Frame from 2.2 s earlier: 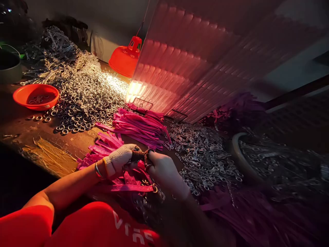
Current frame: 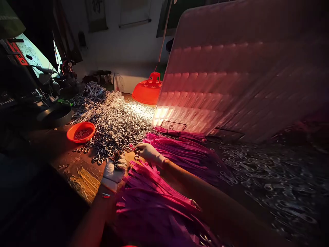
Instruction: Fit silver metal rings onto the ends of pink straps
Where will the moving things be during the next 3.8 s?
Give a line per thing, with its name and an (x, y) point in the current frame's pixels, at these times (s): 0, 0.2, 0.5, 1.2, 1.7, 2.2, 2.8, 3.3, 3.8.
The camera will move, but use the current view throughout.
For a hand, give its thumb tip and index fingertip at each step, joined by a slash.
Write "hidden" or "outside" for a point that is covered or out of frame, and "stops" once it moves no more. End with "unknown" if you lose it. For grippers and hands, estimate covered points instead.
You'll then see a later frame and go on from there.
pink strap: (132, 148) (143, 158) (155, 170) (183, 189) (199, 209) (200, 208) (182, 181) (193, 206) (173, 175)
right hand: (136, 149)/(140, 153) (148, 156)/(150, 161) (159, 166)/(157, 169) (199, 187)/(186, 176) (216, 214)/(204, 206) (217, 212)/(206, 201) (209, 218)/(204, 213) (213, 216)/(204, 205) (214, 220)/(206, 216)

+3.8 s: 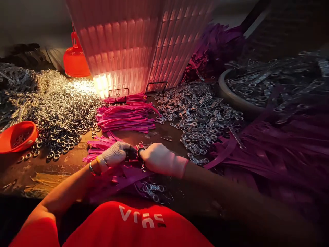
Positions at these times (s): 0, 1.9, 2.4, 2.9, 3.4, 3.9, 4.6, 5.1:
pink strap: (116, 141) (124, 162) (124, 162) (124, 162) (124, 162) (124, 162) hidden hidden
left hand: (135, 158)/(136, 156) (103, 170)/(104, 169) (97, 166)/(98, 169) (103, 161)/(106, 162) (111, 152)/(116, 153) (102, 168)/(98, 169) (124, 163)/(126, 167) (139, 143)/(135, 151)
right hand: (147, 156)/(144, 156) (192, 152)/(187, 151) (156, 173)/(144, 167) (147, 151)/(144, 148) (157, 149)/(150, 141) (148, 156)/(145, 155) (134, 167)/(124, 160) (147, 156)/(143, 156)

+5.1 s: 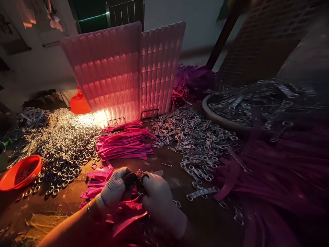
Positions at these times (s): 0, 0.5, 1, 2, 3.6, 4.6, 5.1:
silver metal ring clip: hidden hidden hidden hidden (165, 150) (140, 178) (142, 174)
left hand: (135, 174)/(132, 183) (145, 146)/(145, 146) (143, 152)/(145, 148) (133, 183)/(139, 183) (125, 160)/(133, 165) (135, 175)/(137, 176) (136, 169)/(134, 176)
right hand: (145, 188)/(141, 189) (160, 176)/(155, 176) (161, 177)/(155, 171) (152, 182)/(144, 175) (168, 155)/(165, 154) (151, 184)/(142, 177) (141, 182)/(140, 183)

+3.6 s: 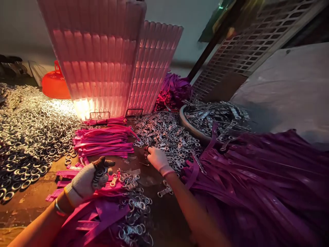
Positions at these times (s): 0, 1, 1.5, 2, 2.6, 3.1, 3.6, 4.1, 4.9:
silver metal ring clip: (144, 150) (120, 179) (123, 176) (139, 173) (135, 176) (124, 176) (126, 186) (127, 185) (123, 179)
left hand: (106, 160)/(114, 165) (116, 177)/(117, 178) (118, 172)/(115, 178) (81, 148)/(82, 149) (73, 139)/(74, 129) (114, 170)/(114, 164) (126, 185)/(118, 190) (124, 185)/(122, 188) (115, 187)/(116, 194)
right hand: (147, 155)/(144, 154) (130, 185)/(121, 177) (121, 184)/(119, 184) (135, 178)/(131, 175) (134, 182)/(126, 174) (121, 183)/(113, 179) (135, 197)/(129, 193) (135, 195)/(129, 194) (134, 196)/(127, 192)

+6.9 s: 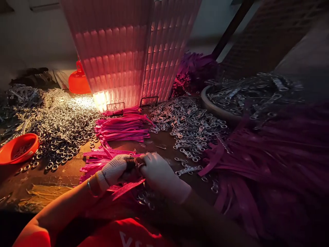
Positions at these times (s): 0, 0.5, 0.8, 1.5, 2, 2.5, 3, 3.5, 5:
pink strap: hidden hidden (135, 124) (133, 157) (125, 163) (123, 158) (132, 158) hidden hidden
silver metal ring clip: (138, 161) (150, 149) (162, 143) (142, 144) (137, 151) (134, 155) hidden hidden hidden
silver metal ring clip: hidden hidden hidden hidden hidden hidden hidden (177, 144) (154, 148)
left hand: (140, 162)/(134, 170) (145, 144)/(144, 148) (146, 128)/(147, 128) (141, 147)/(137, 151) (133, 155)/(132, 161) (117, 154)/(118, 157) (129, 144)/(138, 147) (131, 149)/(125, 154) (146, 136)/(143, 136)
right hand: (144, 167)/(141, 169) (152, 160)/(149, 158) (161, 150)/(154, 143) (149, 153)/(145, 152) (145, 162)/(141, 160) (143, 167)/(140, 167) (182, 138)/(180, 140) (181, 142)/(179, 143) (153, 156)/(147, 152)

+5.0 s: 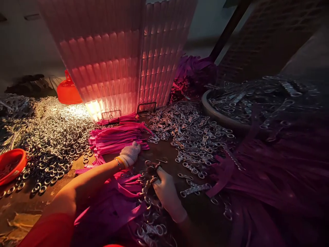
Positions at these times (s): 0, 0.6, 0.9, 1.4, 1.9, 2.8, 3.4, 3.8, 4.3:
pink strap: (126, 146) (140, 181) (119, 193) (127, 213) (127, 211) (120, 220) (124, 197) (124, 197) hidden
silver metal ring clip: (153, 166) (156, 176) (112, 224) (138, 174) (135, 180) (140, 186) hidden hidden hidden
silver metal ring clip: hidden hidden hidden hidden hidden hidden (183, 161) (183, 166) (145, 174)
left hand: (144, 150)/(140, 151) (116, 175)/(126, 179) (120, 162)/(125, 168) (128, 175)/(122, 184) (134, 190)/(130, 196) (125, 200)/(127, 206) (118, 164)/(131, 172) (124, 180)/(129, 167) (132, 178)/(132, 181)
right hand: (153, 176)/(146, 170) (151, 178)/(137, 192) (106, 232)/(108, 238) (146, 187)/(138, 187) (143, 188)/(140, 193) (148, 200)/(144, 196) (187, 168)/(185, 167) (185, 168)/(178, 163) (142, 184)/(133, 168)

